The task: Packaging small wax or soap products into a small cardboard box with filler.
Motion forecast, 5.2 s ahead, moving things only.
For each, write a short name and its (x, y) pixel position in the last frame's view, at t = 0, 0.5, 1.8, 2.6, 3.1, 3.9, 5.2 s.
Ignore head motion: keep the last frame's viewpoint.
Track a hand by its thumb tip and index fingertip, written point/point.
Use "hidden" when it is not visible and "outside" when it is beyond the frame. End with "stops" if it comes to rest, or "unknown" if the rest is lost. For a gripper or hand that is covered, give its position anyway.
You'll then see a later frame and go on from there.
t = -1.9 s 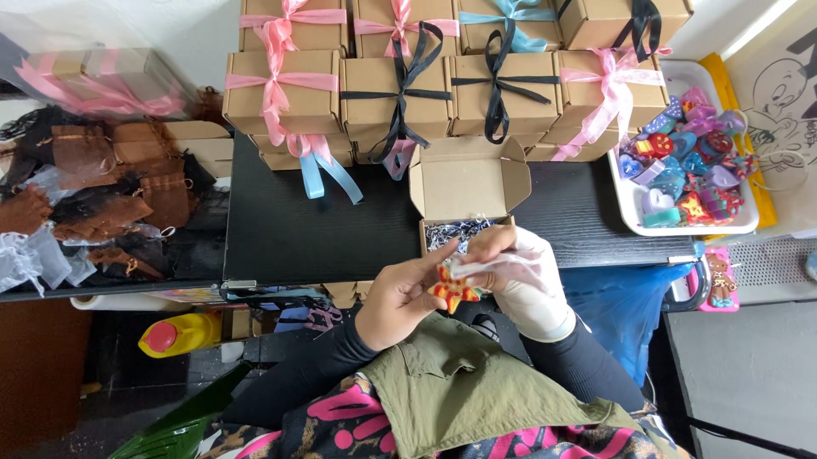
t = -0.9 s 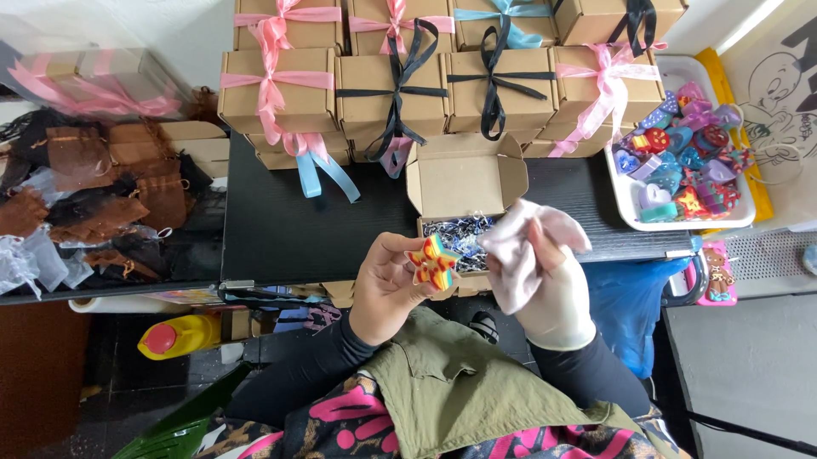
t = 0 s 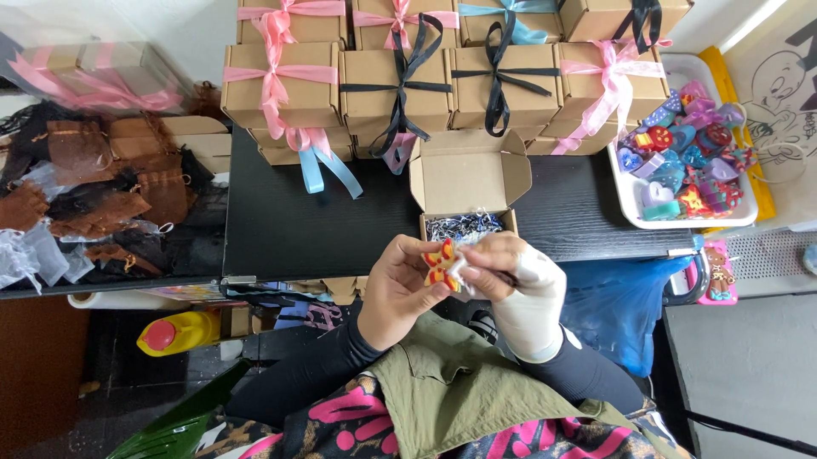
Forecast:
red and yellow star soap: (442, 265) (445, 277) (449, 303) (445, 265) (462, 279) (466, 268) (387, 227)
pale pink wiping cloth: (479, 265) (470, 277) (499, 299) (470, 286) (481, 300) (497, 256) (620, 257)
left hand: (442, 289)/(438, 253) (445, 300)/(447, 257) (433, 319)/(445, 279) (440, 285)/(440, 245) (462, 310)/(454, 255) (464, 302)/(455, 230) (399, 244)/(372, 221)
right hand: (466, 274)/(468, 254) (474, 289)/(483, 268) (508, 336)/(525, 335) (486, 286)/(504, 267) (475, 253)/(475, 235) (491, 248)/(503, 243) (640, 205)/(633, 229)

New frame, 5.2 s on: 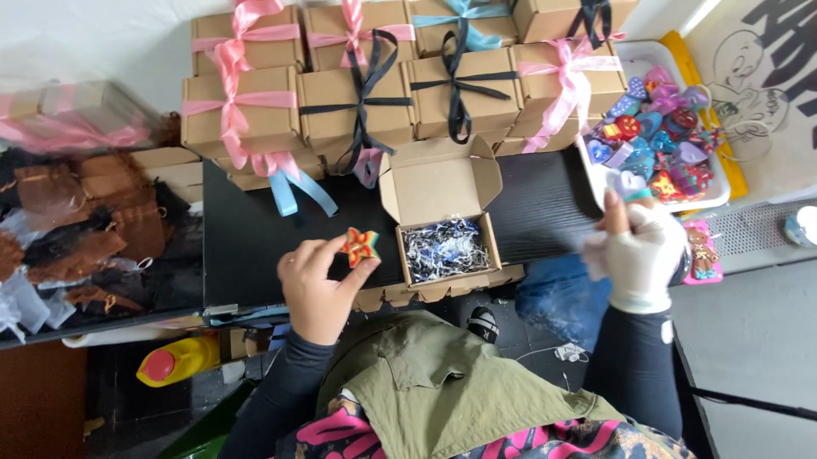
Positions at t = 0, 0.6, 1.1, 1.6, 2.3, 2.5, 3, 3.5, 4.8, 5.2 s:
red and yellow star soap: (361, 246) (364, 233) (363, 229) (361, 236) stops
teal heart soap: (638, 195) (661, 198) (670, 189) (521, 302) (502, 268) (506, 257) (508, 260) (484, 256) hidden (492, 286)
pale pink wiping cloth: (596, 252) (632, 251) (664, 250) (614, 256) (535, 265) (533, 268) (558, 264) (657, 253) (474, 282) (521, 242)
left hand: (375, 261)/(346, 241) (381, 245)/(350, 230) (377, 242)/(349, 227) (500, 316)/(498, 267) (474, 271)/(501, 256) (479, 268)/(499, 242) (488, 279)/(494, 250) (461, 272)/(469, 246) (485, 282)/(459, 226) (500, 318)/(492, 250)
right hand: (610, 200)/(606, 224) (626, 207)/(665, 190) (657, 203)/(678, 189) (527, 324)/(521, 289) (511, 277)/(509, 234) (502, 283)/(518, 264) (540, 274)/(560, 266) (649, 204)/(655, 193) (506, 273)/(484, 252) (529, 249)/(520, 219)

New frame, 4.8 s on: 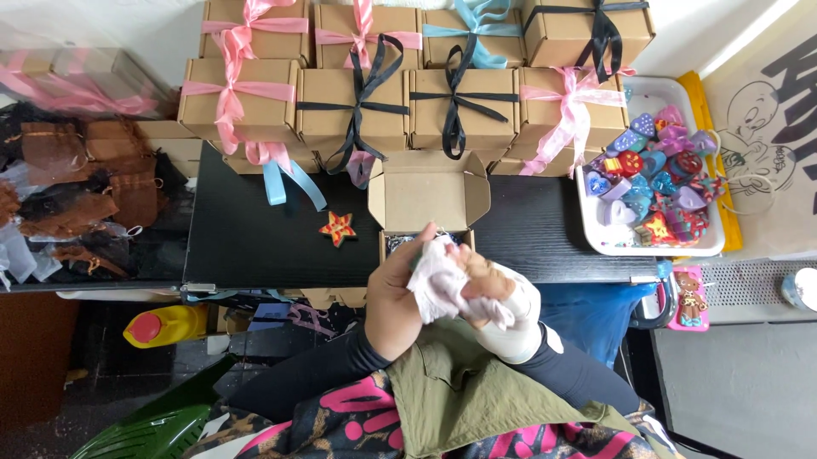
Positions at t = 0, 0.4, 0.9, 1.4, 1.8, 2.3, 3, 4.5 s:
teal heart soap: hidden (446, 291) (473, 304) (443, 301) (324, 256) (313, 247) (307, 244) (307, 244)
blue speckled heart soap: (637, 201) (637, 201) (637, 201) (637, 201) (642, 198) (648, 195) (460, 311) (448, 305)
pale pink wiping cloth: (447, 286) (495, 252) (473, 292) (492, 285) (641, 249) (667, 209) (493, 288) (498, 312)
left hand: (454, 287)/(435, 228) (458, 324)/(456, 256) (477, 347)/(491, 285) (458, 332)/(450, 273) (344, 268)/(323, 234) (328, 257)/(302, 230) (453, 329)/(463, 275) (458, 337)/(457, 277)
right hand: (479, 281)/(461, 257) (501, 259)/(498, 229) (489, 321)/(452, 278) (467, 303)/(470, 273) (653, 218)/(649, 224) (662, 207)/(666, 206) (467, 313)/(456, 296) (470, 311)/(490, 304)

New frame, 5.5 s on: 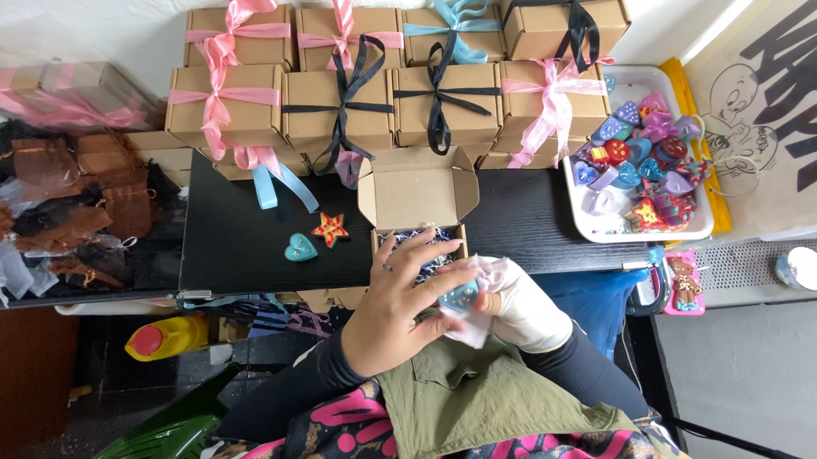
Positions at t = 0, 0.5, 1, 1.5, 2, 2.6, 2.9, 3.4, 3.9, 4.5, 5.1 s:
blue speckled heart soap: (458, 296) (417, 290) (252, 272) (277, 255) (269, 248) stops
pale pink wiping cloth: (472, 310) (497, 266) (628, 154) (619, 171) stops
open cardboard box with shredded filler: (419, 219) (419, 219) (419, 219) (419, 220) (448, 205) (445, 207) (444, 208) (414, 222) stops
black organza drawstring pouch: hidden hidden hidden (146, 189) (146, 189) (161, 187) (151, 193) (265, 279) (310, 311) (318, 359) (312, 361)
left hand: (461, 323)/(473, 277) (449, 317)/(431, 265) (287, 281)/(258, 256) (313, 264)/(289, 238) (287, 254)/(259, 226) (190, 224)/(180, 208) (161, 199)/(149, 192) (307, 287)/(268, 227) (349, 309)/(331, 251) (305, 326)/(339, 306) (322, 328)/(327, 319)
right hand: (483, 305)/(446, 276) (484, 295)/(466, 251) (597, 174)/(654, 142) (435, 291)/(442, 268) (452, 271)/(464, 244) (483, 241)/(484, 228) (480, 241)/(482, 232) (415, 276)/(421, 275) (347, 313)/(354, 289) (344, 332)/(347, 311) (335, 335)/(344, 318)

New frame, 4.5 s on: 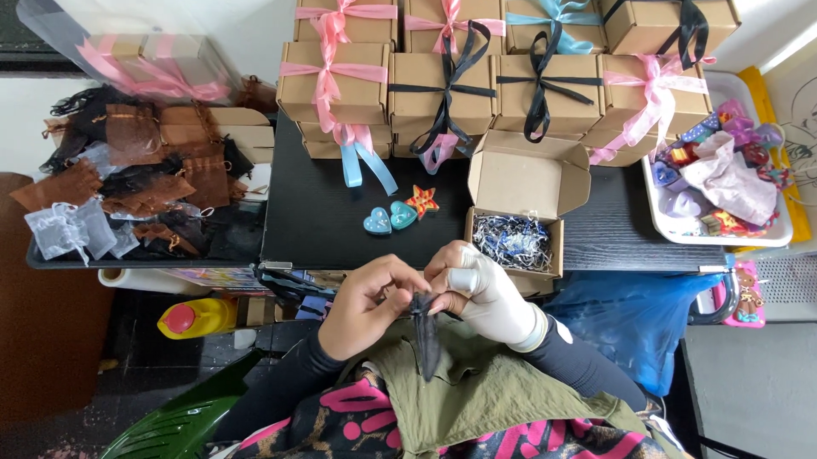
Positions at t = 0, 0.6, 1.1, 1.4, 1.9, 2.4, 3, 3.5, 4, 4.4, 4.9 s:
red and yellow star soap: (423, 200) (423, 200) (423, 200) (423, 200) (423, 204) (424, 207) (462, 257) (465, 265) (447, 271) (447, 276) (447, 286)
black organza drawstring pouch: (425, 335) (414, 338) (408, 337) (413, 320) (370, 289) (384, 271) (422, 263) (445, 275) (440, 283) (441, 285) (447, 295)
left hand: (401, 304)/(424, 290) (408, 310)/(407, 303) (400, 284)/(402, 268) (402, 310)/(435, 260) (407, 306)/(399, 280) (396, 284)/(390, 257) (429, 277)/(422, 240) (453, 296)/(452, 256) (462, 302)/(455, 261) (466, 308)/(456, 263) (474, 327)/(462, 268)
right hand: (427, 316)/(432, 296) (419, 319)/(429, 302) (436, 324)/(451, 310) (440, 327)/(450, 307) (432, 222)/(406, 179) (441, 222)/(427, 192) (470, 280)/(474, 245) (474, 294)/(465, 261) (445, 315)/(461, 291) (452, 314)/(467, 294) (452, 310)/(463, 296)

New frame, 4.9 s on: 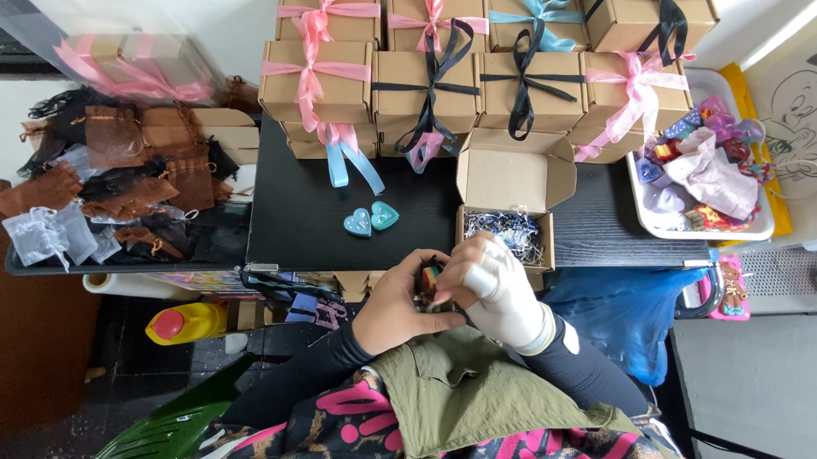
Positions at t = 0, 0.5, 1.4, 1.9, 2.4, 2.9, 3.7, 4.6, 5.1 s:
red and yellow star soap: (430, 280) (433, 307) (426, 285) (475, 291) (501, 241) (489, 247) (495, 246) (489, 245) (489, 245)
black organza drawstring pouch: (430, 289) (436, 300) (427, 284) (473, 286) (498, 242) (492, 248) (507, 245) (496, 242) (496, 242)
left hand: (460, 322)/(448, 263) (424, 276)/(449, 281) (400, 234)/(425, 236) (471, 242)/(479, 237) (494, 273)/(482, 264) (490, 272)/(478, 265) (500, 261)/(489, 246) (392, 243)/(346, 196) (382, 241)/(353, 206)
right hand: (436, 304)/(447, 290) (454, 294)/(469, 285) (494, 317)/(515, 307) (488, 287)/(485, 265) (519, 228)/(522, 223) (502, 244)/(503, 234) (518, 293)/(522, 273) (520, 292)/(544, 260) (533, 280)/(556, 270)

